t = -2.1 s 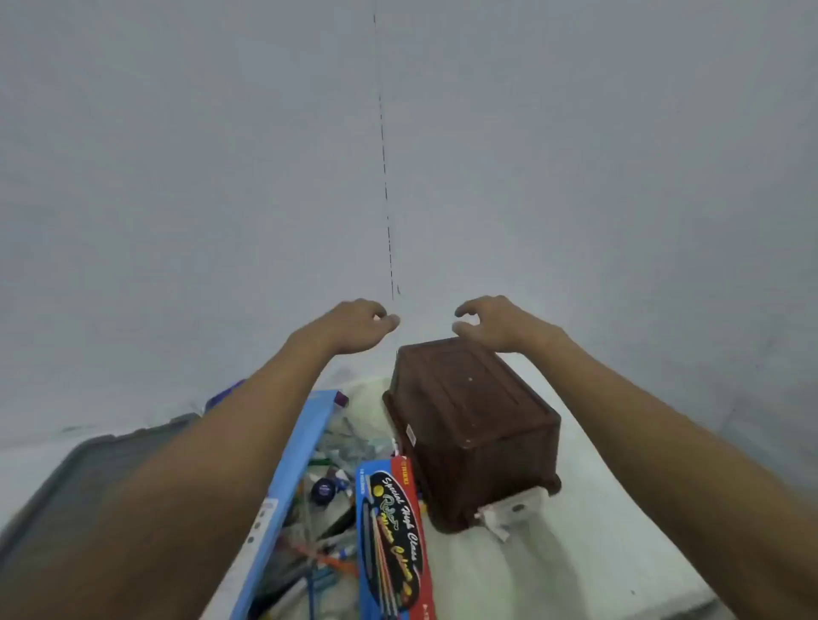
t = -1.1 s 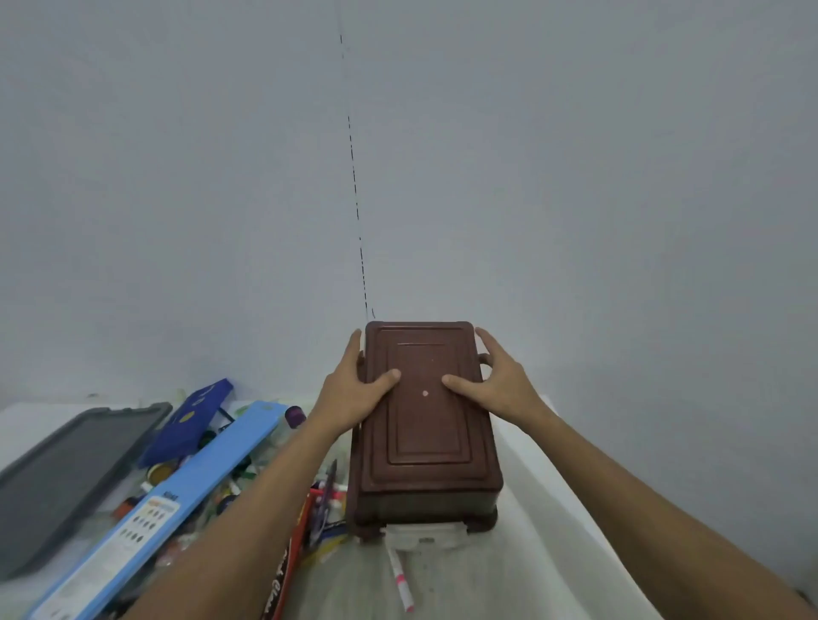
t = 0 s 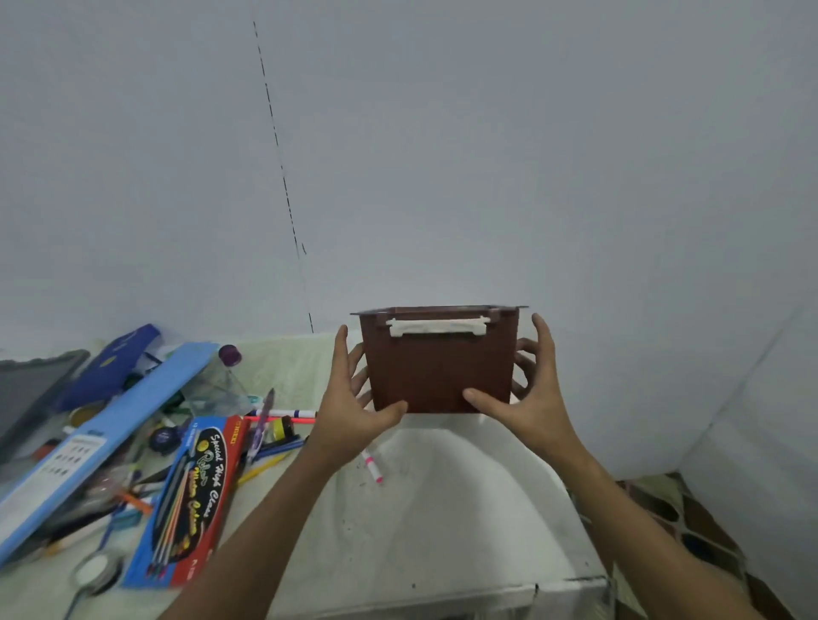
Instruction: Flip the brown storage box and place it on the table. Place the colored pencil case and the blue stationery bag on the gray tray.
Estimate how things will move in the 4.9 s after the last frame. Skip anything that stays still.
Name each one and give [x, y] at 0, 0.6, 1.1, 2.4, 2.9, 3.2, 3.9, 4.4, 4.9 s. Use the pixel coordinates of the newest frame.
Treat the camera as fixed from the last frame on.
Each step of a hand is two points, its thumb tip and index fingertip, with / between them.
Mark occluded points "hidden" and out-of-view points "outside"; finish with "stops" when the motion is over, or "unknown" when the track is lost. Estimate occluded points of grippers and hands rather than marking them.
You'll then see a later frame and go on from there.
brown storage box: [440, 360] [434, 385] [431, 369] [439, 417] [436, 439] stops
long light blue package: [102, 435] [102, 435] [102, 435] [102, 435] [102, 435] [102, 435] [102, 435] [74, 447] [62, 435]
red and blue colored pencil box: [192, 499] [192, 499] [192, 499] [192, 499] [192, 499] [192, 499] [192, 499] [182, 492] [166, 455]
left hand: [406, 405]/[349, 326] [399, 413]/[346, 366] [505, 427]/[422, 370] [398, 443]/[340, 389] [385, 510]/[330, 415] [347, 453]/[314, 405] [97, 395]/[95, 368] [89, 451]/[93, 413] [82, 438]/[80, 393]
right hand: [466, 397]/[524, 317] [478, 427]/[514, 365] [472, 364]/[496, 311] [514, 449]/[534, 392] [518, 484]/[528, 403] [516, 473]/[533, 380] [111, 415]/[141, 361] [142, 475]/[212, 428] [125, 462]/[195, 402]

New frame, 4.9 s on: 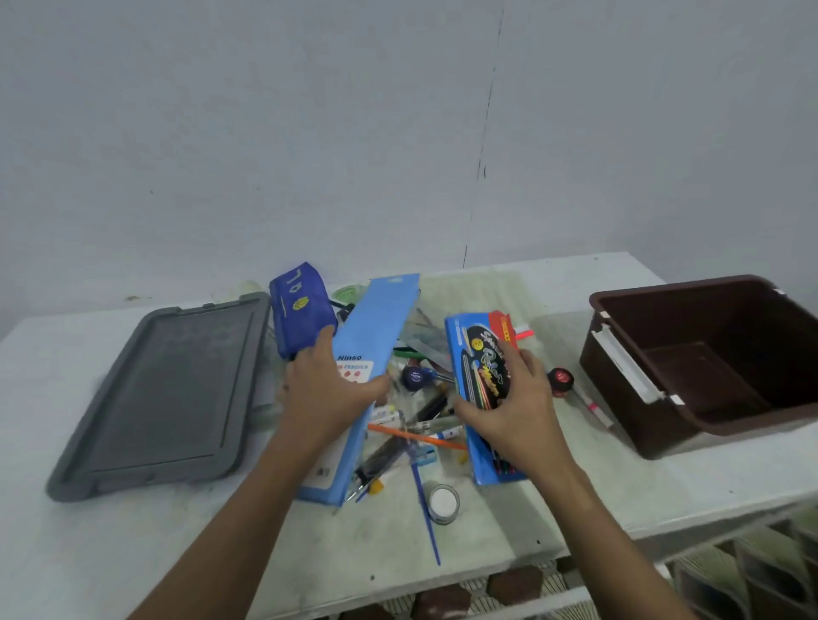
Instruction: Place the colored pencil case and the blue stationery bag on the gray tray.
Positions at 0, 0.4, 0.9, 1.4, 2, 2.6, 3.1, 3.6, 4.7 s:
long light blue package: [362, 377] [97, 362] [49, 436] [111, 420] outside outside outside outside outside
red and blue colored pencil box: [489, 390] [243, 333] [177, 379] [188, 378] [33, 435] [51, 446] [58, 443] stops
gray tray lid: [169, 390] [169, 390] [169, 390] [203, 393] [29, 447] [30, 452] [17, 452] [8, 428] [8, 428]
dark blue stationery bag: [302, 307] [302, 307] [302, 307] [302, 307] [302, 307] [302, 307] [302, 307] [300, 304] [326, 315]
clear case with white labels: hidden [203, 464] [203, 464] [203, 464] [203, 464] [203, 464] [203, 464] [203, 464] [236, 420]
left hand: [386, 378]/[341, 334] [133, 356]/[97, 327] [101, 421]/[55, 412] [118, 406]/[80, 394] outside [3, 490]/outside [25, 469]/outside [231, 379]/[211, 354] [240, 392]/[189, 380]
right hand: [453, 399]/[494, 337] [211, 350]/[248, 291] [146, 396]/[199, 337] [180, 382]/[236, 329] [25, 448]/[81, 390] [78, 448]/[107, 391] [122, 427]/[146, 387] [303, 317]/[325, 295] [345, 324]/[348, 301]

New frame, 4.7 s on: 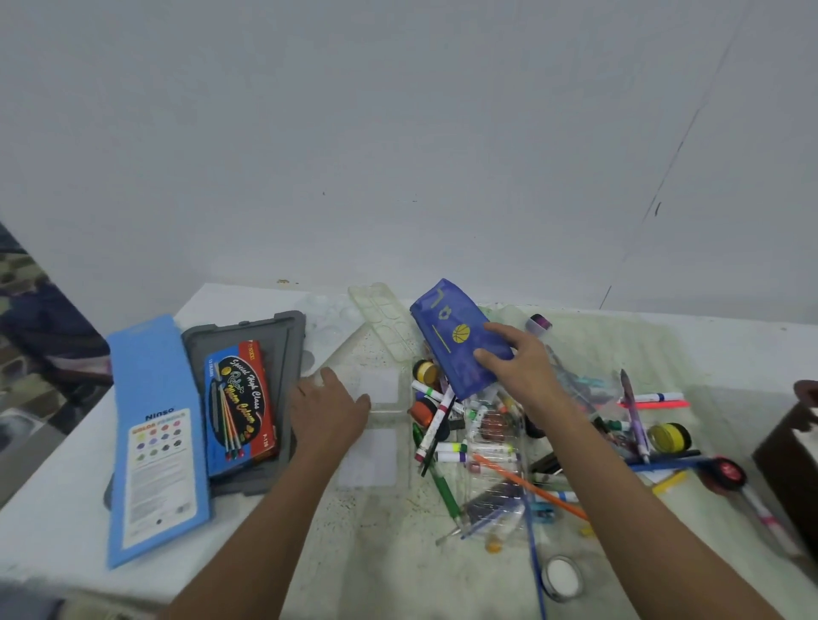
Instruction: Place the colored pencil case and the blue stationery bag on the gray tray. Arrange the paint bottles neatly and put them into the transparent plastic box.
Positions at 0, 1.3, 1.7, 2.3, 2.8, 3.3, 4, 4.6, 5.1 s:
dark blue stationery bag: [458, 336] [269, 371] stops
clear case with white labels: [368, 424] [195, 447] stops
clear yellowish plastic lid: [386, 320] [386, 320] [386, 320] [381, 315] [385, 320] [266, 323] [313, 361] [371, 336] [371, 336]
clear ribbed plastic insert: [492, 467] [492, 467] [492, 467] [507, 471] [506, 429] [352, 379] [337, 388] [324, 377] [324, 377]
transparent plastic box: [562, 371] [562, 371] [562, 371] [562, 371] [562, 371] [562, 371] [562, 371] [562, 371] [545, 362]
left hand: [364, 392]/[322, 368] [172, 422]/[120, 415] [352, 387]/[336, 354] [402, 366]/[412, 328] [396, 351]/[394, 347] [248, 379]/[252, 374] [290, 440]/[290, 423] [356, 364]/[353, 348] [500, 324]/[490, 297]
right hand: [477, 350]/[483, 326] [274, 405]/[295, 373] [417, 403]/[426, 373] [512, 436]/[528, 410] [518, 399]/[526, 372] [360, 345]/[368, 321] [345, 366]/[354, 351] [391, 355]/[403, 330] [588, 380]/[622, 356]

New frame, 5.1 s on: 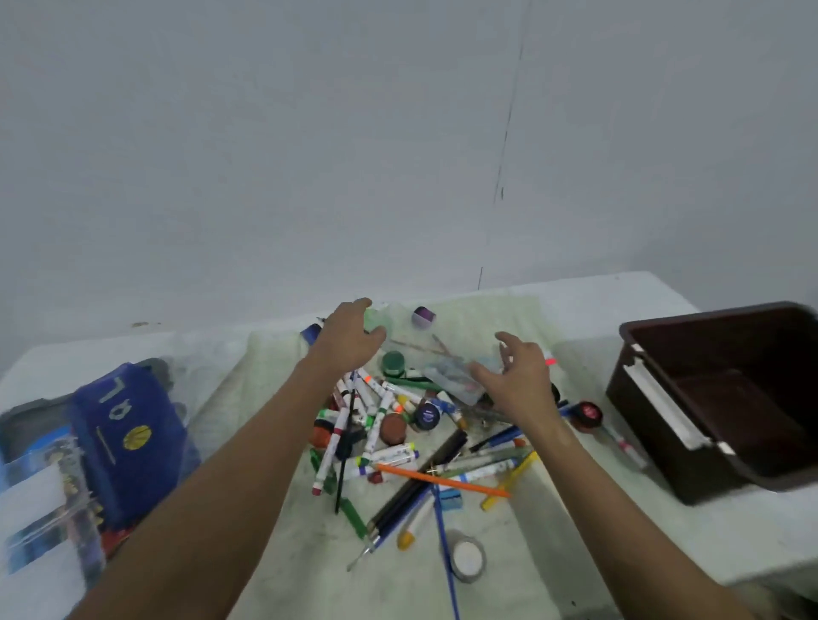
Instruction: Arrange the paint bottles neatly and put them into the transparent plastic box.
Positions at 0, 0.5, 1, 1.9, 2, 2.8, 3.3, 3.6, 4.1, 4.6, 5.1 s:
transparent plastic box: [435, 352] [436, 348] [448, 403] [501, 619] [491, 594] [465, 525] [474, 526] stops
white paint bottle: [467, 557] [467, 557] [467, 557] [467, 557] [467, 557] [467, 557] [458, 490] [456, 480] [443, 462] [393, 530] [393, 533]
red paint bottle: [585, 415] [585, 415] [585, 415] [585, 415] [585, 415] [585, 415] [589, 418] [583, 413] [552, 423] [440, 520] [430, 523]
left hand: [382, 325]/[369, 300] [393, 324]/[379, 286] [410, 440]/[357, 340] outside/[373, 618] outside/[365, 594] [441, 598]/[361, 501] [477, 482]/[438, 446] [490, 476]/[446, 455] [458, 452]/[444, 442] [412, 542]/[397, 504] [406, 539]/[393, 498]
right hand: [468, 362]/[494, 332] [454, 373]/[495, 339] [515, 470]/[554, 369] outside/[583, 528] outside/[572, 512] [561, 590]/[565, 467] [581, 441]/[590, 408] [579, 434]/[588, 397] [550, 447]/[557, 401] [439, 547]/[434, 479] [431, 540]/[425, 495]

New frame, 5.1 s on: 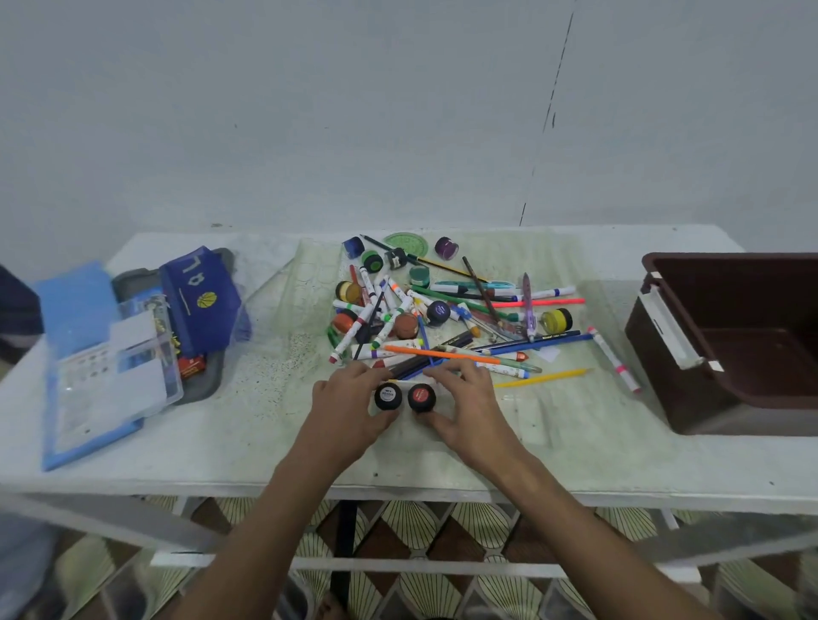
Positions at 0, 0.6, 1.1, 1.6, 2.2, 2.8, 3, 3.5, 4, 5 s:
ochre yellow paint bottle: [348, 293] [348, 293] [348, 293] [344, 288] [350, 268] [371, 373] [381, 406] [383, 422] stops
dark blue paint bottle: [438, 312] [438, 312] [438, 312] [440, 312] [437, 299] [424, 400] [422, 409] [416, 425] stops
left hand: [399, 403]/[393, 372] [392, 411]/[385, 396] [392, 392]/[383, 389] [352, 276]/[334, 283] [359, 274]/[348, 257] [385, 395]/[364, 365] [402, 444]/[392, 395] [409, 449]/[397, 403] [391, 439]/[388, 423] [347, 315]/[347, 307]
right hand: [420, 410]/[422, 376] [412, 406]/[411, 377] [406, 408]/[417, 361] [432, 317]/[448, 285] [424, 306]/[435, 284] [411, 412]/[413, 378] [407, 423]/[409, 386] [403, 437]/[414, 394] [409, 436]/[411, 405] [400, 333]/[405, 323]

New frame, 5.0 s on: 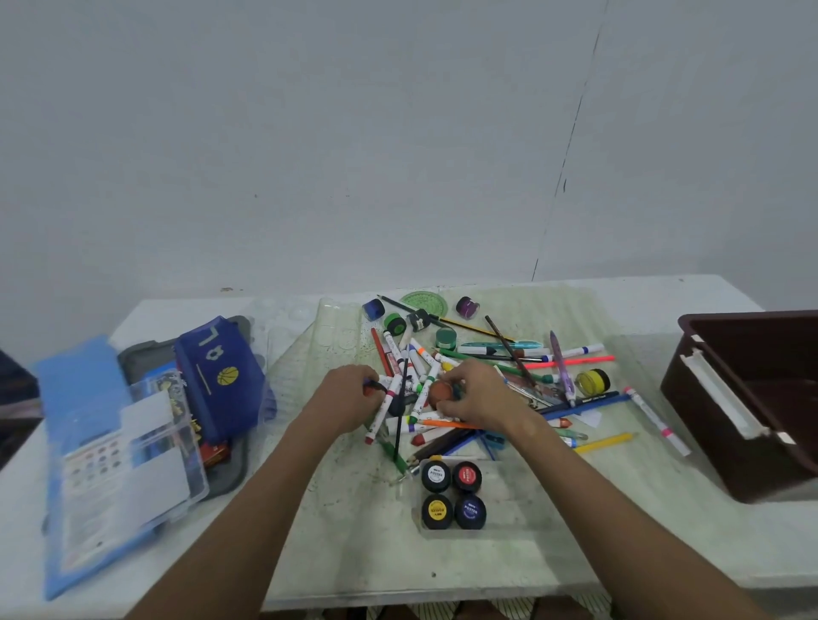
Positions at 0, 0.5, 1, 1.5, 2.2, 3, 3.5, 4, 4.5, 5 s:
orange paint bottle: [372, 389] [438, 412] [496, 475] stops
brown paint bottle: [441, 394] [497, 419] [547, 482] [535, 481] [529, 477] stops
teal green paint bottle: [446, 339] [446, 339] [446, 339] [446, 339] [446, 339] [447, 333] [457, 329] [507, 443] [504, 506] [506, 508]
lemon yellow paint bottle: [592, 382] [592, 382] [592, 382] [592, 382] [592, 382] [598, 382] [596, 373] [567, 472] [544, 499] [539, 508]
left hand: [380, 386]/[377, 376] [451, 428]/[441, 403] [519, 490]/[505, 472] [512, 487]/[504, 468] [511, 472]/[500, 468] [459, 338]/[449, 322] [466, 339]/[459, 320] [522, 461]/[511, 439] [531, 525]/[508, 476] [523, 518]/[509, 495]
right hand: [439, 404]/[441, 392] [496, 440]/[488, 404] [529, 497]/[530, 470] [523, 494]/[521, 463] [527, 489]/[530, 450] [582, 389]/[593, 380] [582, 380]/[591, 370] [552, 499]/[558, 455] [526, 539]/[521, 478] [536, 515]/[529, 484]

